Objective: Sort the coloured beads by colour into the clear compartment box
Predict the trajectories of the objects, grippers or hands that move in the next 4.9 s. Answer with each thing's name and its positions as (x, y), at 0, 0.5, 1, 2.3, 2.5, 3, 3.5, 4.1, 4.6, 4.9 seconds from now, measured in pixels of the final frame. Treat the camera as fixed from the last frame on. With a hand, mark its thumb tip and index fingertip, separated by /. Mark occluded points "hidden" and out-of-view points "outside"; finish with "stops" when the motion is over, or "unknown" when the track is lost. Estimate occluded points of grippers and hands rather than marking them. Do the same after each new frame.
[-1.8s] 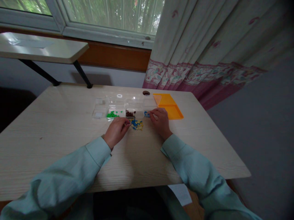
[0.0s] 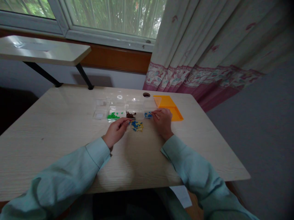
small blue bead: hidden (128, 122) (129, 125) (152, 113) hidden hidden hidden hidden hidden hidden
small blue bead: hidden hidden hidden hidden hidden (129, 124) (133, 120) (131, 122) (132, 123) (141, 117)
right hand: (152, 113)/(152, 113) (150, 114)/(148, 113) (132, 129)/(130, 126) (153, 113)/(152, 113) (154, 113)/(152, 113) (152, 114)/(151, 113) (142, 119)/(140, 116) (133, 126)/(132, 121) (134, 125)/(133, 123) (143, 118)/(143, 117)

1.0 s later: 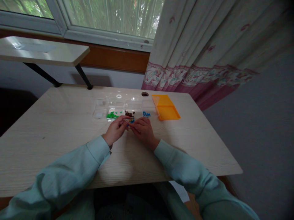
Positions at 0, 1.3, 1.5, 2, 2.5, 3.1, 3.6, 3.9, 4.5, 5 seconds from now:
small blue bead: (128, 124) (150, 112) hidden hidden hidden hidden hidden hidden hidden hidden
small blue bead: hidden hidden hidden (128, 123) (132, 119) (129, 121) (131, 121) (140, 116) hidden hidden
left hand: (129, 122)/(130, 118) (126, 124)/(127, 120) (126, 124)/(127, 120) (129, 123)/(126, 121) (132, 118)/(129, 120) (130, 118)/(130, 123) (132, 119)/(131, 124) (130, 118)/(133, 121) (129, 122)/(131, 122) (131, 126)/(132, 124)
right hand: (131, 128)/(129, 125) (151, 112)/(151, 111) (152, 112)/(151, 111) (151, 113)/(149, 112) (141, 118)/(139, 114) (132, 124)/(131, 120) (132, 123)/(132, 122) (142, 117)/(141, 116) (153, 111)/(151, 111) (153, 111)/(151, 110)

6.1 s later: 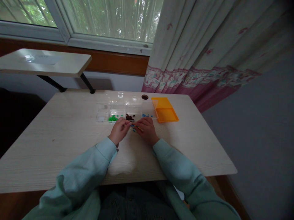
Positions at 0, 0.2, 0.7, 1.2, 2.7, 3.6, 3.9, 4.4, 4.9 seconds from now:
small blue bead: (132, 123) (132, 123) (132, 124) (149, 115) hidden hidden hidden hidden hidden
small blue bead: hidden hidden hidden hidden (132, 123) (131, 125) (133, 126) (149, 116) hidden
right hand: (135, 127)/(133, 124) (134, 127)/(132, 125) (135, 128)/(132, 125) (150, 116)/(150, 115) (141, 123)/(138, 121) (133, 129)/(132, 127) (134, 128)/(133, 127) (150, 116)/(150, 115) (150, 116)/(149, 115)

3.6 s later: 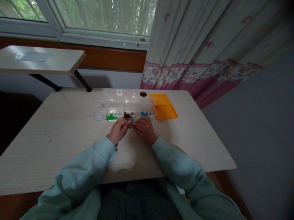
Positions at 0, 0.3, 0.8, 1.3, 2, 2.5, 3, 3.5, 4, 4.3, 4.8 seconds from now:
small blue bead: (129, 123) (132, 124) (148, 113) hidden hidden hidden hidden hidden hidden hidden hidden
small blue bead: hidden hidden hidden hidden (131, 123) (130, 120) (132, 121) (133, 120) (147, 112) hidden hidden
left hand: (130, 122)/(129, 128) (129, 121)/(129, 127) (127, 120)/(126, 126) (131, 126)/(132, 124) (133, 126)/(132, 125) (130, 121)/(130, 121) stops
right hand: (132, 127)/(131, 125) (133, 126)/(131, 125) (149, 113)/(148, 113) (149, 113)/(148, 113) (147, 113)/(146, 113) (137, 122)/(135, 120) (134, 123)/(132, 121) (135, 123)/(132, 120) (148, 113)/(148, 112) stops

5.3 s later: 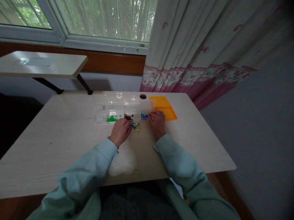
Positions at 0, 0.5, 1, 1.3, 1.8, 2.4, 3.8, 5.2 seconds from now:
small blue bead: hidden (131, 125) (131, 122) (133, 122) (134, 123) (148, 114) hidden hidden
right hand: (148, 115)/(148, 115) (147, 115)/(147, 115) (143, 119)/(141, 118) (136, 126)/(132, 120) (137, 126)/(135, 124) (150, 115)/(149, 114) (149, 116)/(147, 115) (135, 127)/(134, 126)

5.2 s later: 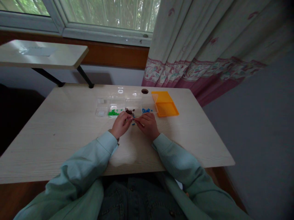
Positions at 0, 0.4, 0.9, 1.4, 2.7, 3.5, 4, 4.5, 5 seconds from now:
small blue bead: (133, 119) (140, 112) hidden hidden hidden hidden hidden hidden hidden
small blue bead: hidden hidden hidden (133, 122) (140, 113) hidden hidden hidden hidden
left hand: (133, 118)/(133, 119) (132, 118)/(135, 116) (134, 125)/(133, 122) (133, 122)/(132, 122) (131, 118)/(131, 121) (131, 122)/(131, 118) (132, 123)/(131, 121) (132, 119)/(131, 120) (133, 120)/(132, 123)
right hand: (136, 122)/(134, 120) (143, 114)/(142, 113) (150, 110)/(149, 109) (148, 111)/(147, 110) (143, 114)/(142, 114) (150, 110)/(150, 110) (151, 110)/(150, 110) (145, 113)/(144, 111) (135, 125)/(133, 122)

